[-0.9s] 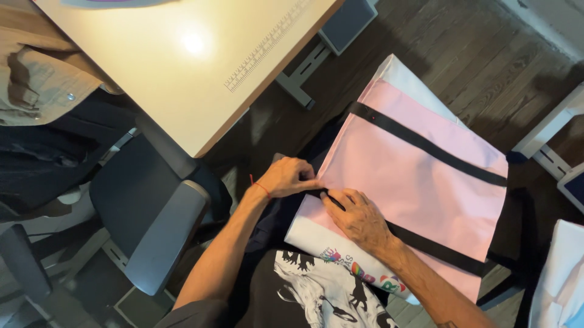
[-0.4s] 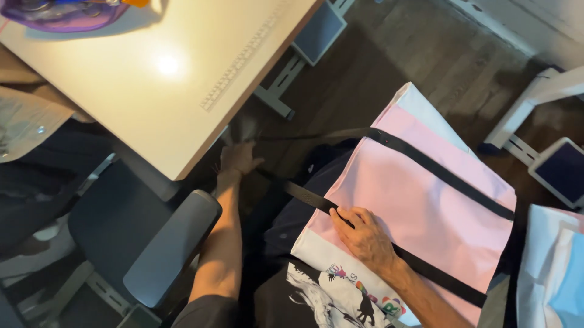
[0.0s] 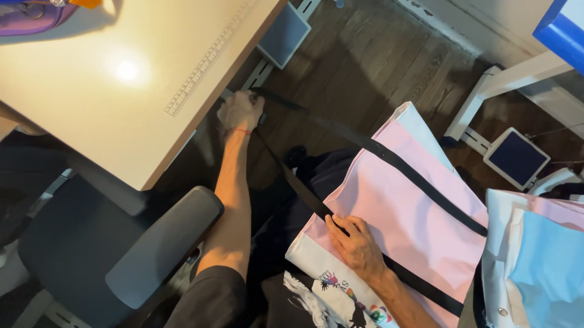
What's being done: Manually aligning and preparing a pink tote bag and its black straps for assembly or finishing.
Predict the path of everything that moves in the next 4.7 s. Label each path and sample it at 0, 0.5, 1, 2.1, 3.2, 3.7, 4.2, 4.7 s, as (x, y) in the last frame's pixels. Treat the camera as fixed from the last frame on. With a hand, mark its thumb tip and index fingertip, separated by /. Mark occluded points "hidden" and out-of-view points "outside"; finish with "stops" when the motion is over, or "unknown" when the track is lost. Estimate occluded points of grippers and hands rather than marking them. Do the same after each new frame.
pink tote bag with black straps: (397, 223) (396, 231) (404, 229) (410, 219) (417, 189) (424, 183) (422, 182) (418, 188)
left hand: (262, 97)/(255, 100) (253, 104)/(258, 105) (251, 107)/(255, 94) (343, 120)/(355, 101) (279, 108)/(290, 98) (341, 186)/(346, 169) (341, 189)/(334, 177) (341, 187)/(332, 179)
right hand: (330, 239)/(327, 218) (329, 241)/(326, 221) (335, 244)/(333, 224) (356, 262)/(354, 246) (351, 209)/(349, 190) (357, 207)/(352, 192) (354, 208)/(352, 194) (354, 211)/(351, 197)

